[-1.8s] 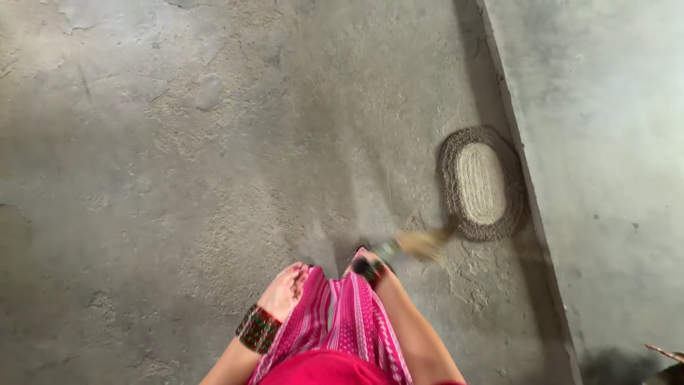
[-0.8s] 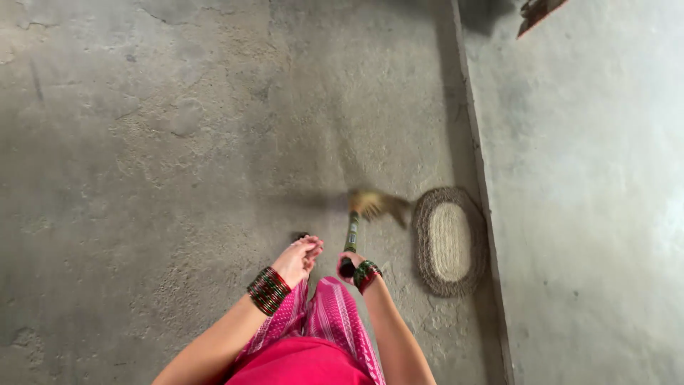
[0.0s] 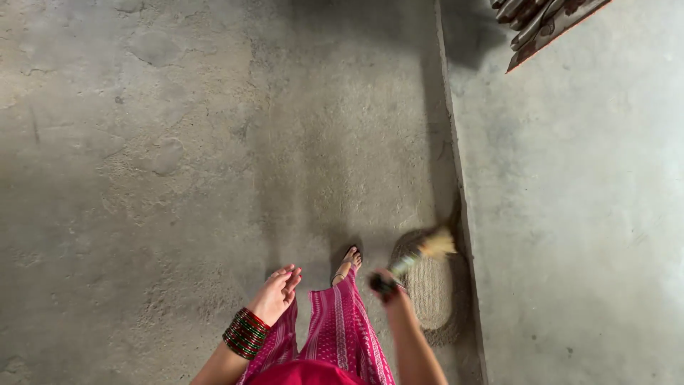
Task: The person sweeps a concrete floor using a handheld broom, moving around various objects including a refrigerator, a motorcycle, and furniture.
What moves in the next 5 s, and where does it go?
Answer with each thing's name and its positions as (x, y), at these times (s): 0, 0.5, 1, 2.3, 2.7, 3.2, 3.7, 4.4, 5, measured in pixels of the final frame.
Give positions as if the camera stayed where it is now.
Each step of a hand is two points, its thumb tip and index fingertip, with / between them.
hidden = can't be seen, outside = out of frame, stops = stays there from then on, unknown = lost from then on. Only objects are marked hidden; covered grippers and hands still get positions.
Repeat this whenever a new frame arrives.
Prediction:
grass broom with green handle: (415, 256) (389, 214) (447, 266) (375, 105) (428, 213) (419, 60) (447, 126) (428, 91) (338, 63)
left hand: (286, 275)/(291, 269) (342, 242)/(346, 236) (314, 215)/(319, 212) (318, 158)/(323, 155) (320, 146)/(323, 143) (337, 110)/(339, 110) (340, 109)/(341, 109) (339, 98)/(340, 99) (349, 87)/(349, 88)
right hand: (382, 267)/(379, 273) (418, 299)/(410, 305) (426, 253)/(427, 258) (400, 159)/(392, 161) (424, 249)/(410, 247) (409, 92)/(411, 97) (445, 157)/(441, 163) (457, 140)/(452, 148) (365, 104)/(367, 111)

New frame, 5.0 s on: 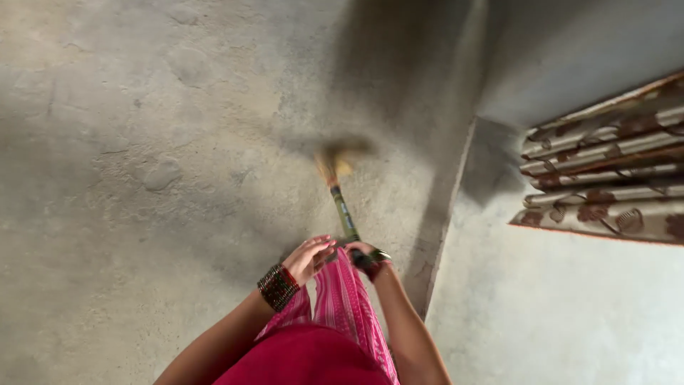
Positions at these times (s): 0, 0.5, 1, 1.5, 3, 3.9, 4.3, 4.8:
grass broom with green handle: (336, 191) (416, 253) (381, 116) (388, 254) (427, 70) (469, 13) (470, 1) outside
left hand: (325, 245)/(327, 240) (328, 213)/(331, 210) (328, 153)/(332, 152) (330, 130)/(336, 129) (394, 80)/(394, 82) (415, 4)/(417, 8) outside outside
right hand: (345, 244)/(345, 250) (400, 279)/(394, 288) (383, 183)/(381, 186) (394, 250)/(389, 249) (447, 133)/(445, 138) (494, 65)/(488, 72) (464, 32)/(459, 41) outside

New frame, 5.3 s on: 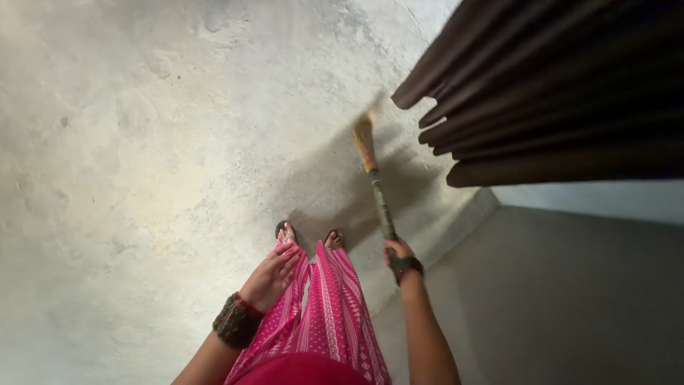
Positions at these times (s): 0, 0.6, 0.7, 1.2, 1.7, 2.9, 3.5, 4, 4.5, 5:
grass broom with green handle: (374, 176) (388, 229) (338, 195) (375, 128) (372, 78) outside (316, 25) (193, 85) (312, 210) outside
left hand: (286, 253)/(292, 243) (258, 248)/(263, 240) (259, 241)/(265, 232) (256, 173)/(260, 168) (222, 119)/(225, 117) (231, 59)/(234, 60) (229, 138)/(230, 138) (271, 193)/(267, 191) (311, 221)/(307, 222) (323, 193)/(320, 195)
right hand: (386, 240)/(386, 237) (348, 242)/(352, 248) (317, 222)/(320, 226) (390, 201)/(391, 204) (350, 102)/(355, 103) outside (293, 49)/(296, 52) (290, 101)/(296, 107) (328, 164)/(331, 159) (288, 59)/(290, 53)

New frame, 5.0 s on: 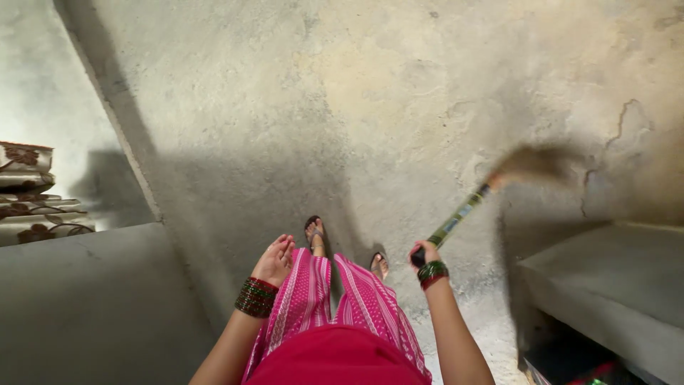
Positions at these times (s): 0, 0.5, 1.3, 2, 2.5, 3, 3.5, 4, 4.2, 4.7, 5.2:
grass broom with green handle: (483, 190) (339, 272) (341, 276) (520, 269) (280, 252) (397, 181) (386, 106) (286, 123) (375, 104) (274, 58) (359, 42)
left hand: (283, 242)/(284, 236) (335, 270)/(335, 262) (327, 309)/(326, 298) (317, 317)/(317, 306) (273, 319)/(271, 309) (265, 260)/(265, 253) (258, 195)/(260, 190) (224, 144)/(226, 142) (207, 135)/(210, 134) (195, 123)/(199, 121) (195, 66)/(200, 68)
right hand: (415, 238)/(419, 242) (373, 295)/(376, 301) (396, 332)/(396, 335) (461, 274)/(461, 278) (322, 285)/(325, 289) (427, 199)/(426, 204) (364, 174)/(367, 177) (326, 145)/(323, 154) (389, 125)/(384, 128) (291, 118)/(297, 120) (366, 68)/(362, 74)

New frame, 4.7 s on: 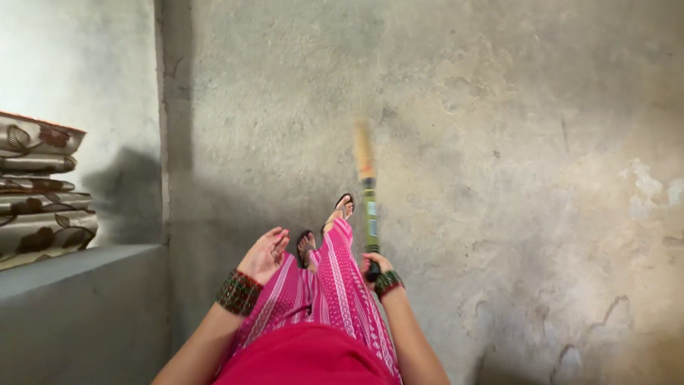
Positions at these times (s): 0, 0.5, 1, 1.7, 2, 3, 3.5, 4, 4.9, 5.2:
grass broom with green handle: (369, 186) (448, 201) (412, 116) (485, 137) (403, 35) outside (481, 18) outside outside outside
left hand: (277, 237)/(279, 230) (301, 184)/(302, 180) (319, 130)/(320, 129) (275, 47)/(277, 50) (287, 22)/(288, 26) outside outside outside outside outside
right hand: (361, 251)/(366, 256) (445, 230)/(439, 232) (390, 179)/(394, 186) (430, 124)/(429, 124) (375, 88)/(376, 94) (415, 27)/(415, 32) (476, 40)/(469, 37) outside outside outside

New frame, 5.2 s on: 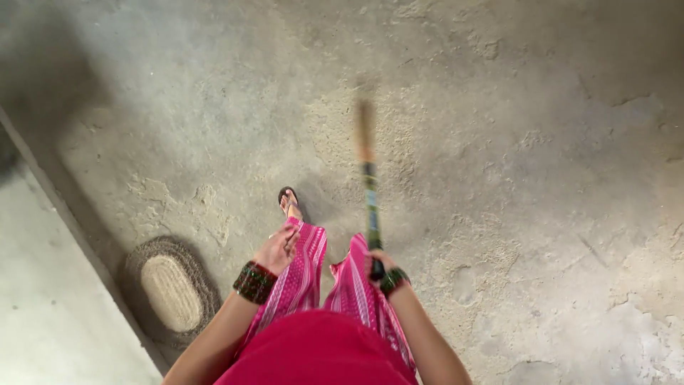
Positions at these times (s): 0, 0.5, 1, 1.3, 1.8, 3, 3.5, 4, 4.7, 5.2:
grass broom with green handle: (369, 173) (359, 184) (366, 110) (222, 86) (328, 100) (324, 64) (379, 47) (354, 51) (400, 8) (421, 25)
left hand: (288, 232)/(289, 228) (243, 181)/(246, 177) (227, 160)/(232, 157) (206, 145)/(213, 142) (218, 98)/(221, 100) (212, 17)/(215, 20) (235, 1)/(239, 3) outside outside outside
right hand: (362, 252)/(368, 257) (385, 223)/(378, 226) (330, 175)/(334, 179) (259, 135)/(263, 138) (353, 144)/(340, 150) (328, 107)/(318, 107) (313, 79)/(313, 84) (350, 96)/(344, 96) (345, 46)/(345, 52) (404, 51)/(398, 53)

